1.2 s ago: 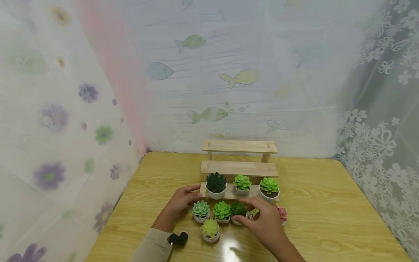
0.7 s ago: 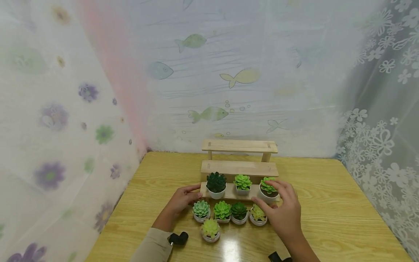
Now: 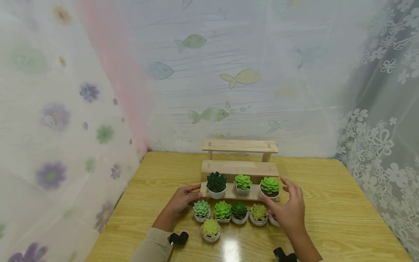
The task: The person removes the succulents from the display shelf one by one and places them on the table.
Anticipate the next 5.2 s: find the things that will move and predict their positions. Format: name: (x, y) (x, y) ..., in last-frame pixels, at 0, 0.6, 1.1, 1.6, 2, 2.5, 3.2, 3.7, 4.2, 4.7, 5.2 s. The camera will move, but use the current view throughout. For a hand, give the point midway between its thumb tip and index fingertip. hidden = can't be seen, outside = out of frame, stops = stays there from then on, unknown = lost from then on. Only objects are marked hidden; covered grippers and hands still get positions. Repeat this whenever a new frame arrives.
light green succulent in round white pot: (270, 188) (270, 189) (270, 189) (270, 188) (266, 190) (261, 196) (257, 202) (243, 214) (237, 227) stops
right hand: (268, 187) (268, 189) (266, 189) (267, 188) (264, 190) (257, 195) (254, 207) (240, 218) (234, 232) (233, 237) (235, 236)

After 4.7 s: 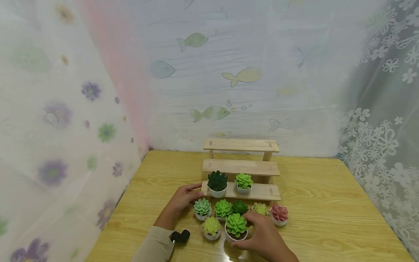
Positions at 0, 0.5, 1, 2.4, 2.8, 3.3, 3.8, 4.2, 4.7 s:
right hand: (234, 235) (235, 234) (232, 230) (232, 233) (235, 231) (244, 218) (247, 202) (247, 191) (244, 185)

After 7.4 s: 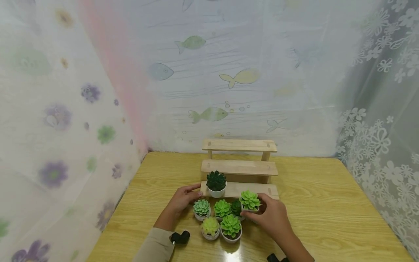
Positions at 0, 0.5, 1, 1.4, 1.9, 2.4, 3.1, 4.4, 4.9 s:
light green succulent in square white pot: (250, 202) (252, 206) (254, 213) (257, 221) (255, 229) stops
right hand: (245, 205) (246, 210) (253, 215) (257, 224) (255, 232) (252, 236) (252, 237) (257, 223) (242, 197)

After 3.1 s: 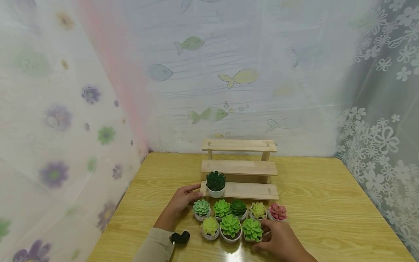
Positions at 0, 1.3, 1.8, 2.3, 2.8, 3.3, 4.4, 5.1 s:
dark green succulent in round white pot: (215, 184) (215, 184) (215, 184) (215, 184) (215, 184) (216, 184) (225, 180) (249, 191)
right hand: (251, 237) (256, 223) (241, 197) (226, 188) (218, 185) (215, 184) (224, 181) (248, 189)

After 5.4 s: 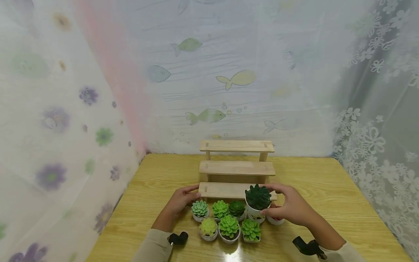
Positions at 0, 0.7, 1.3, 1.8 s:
dark green succulent in round white pot: (257, 199) (274, 214) (276, 225) (271, 229)
right hand: (257, 198) (274, 211) (276, 221) (277, 228)

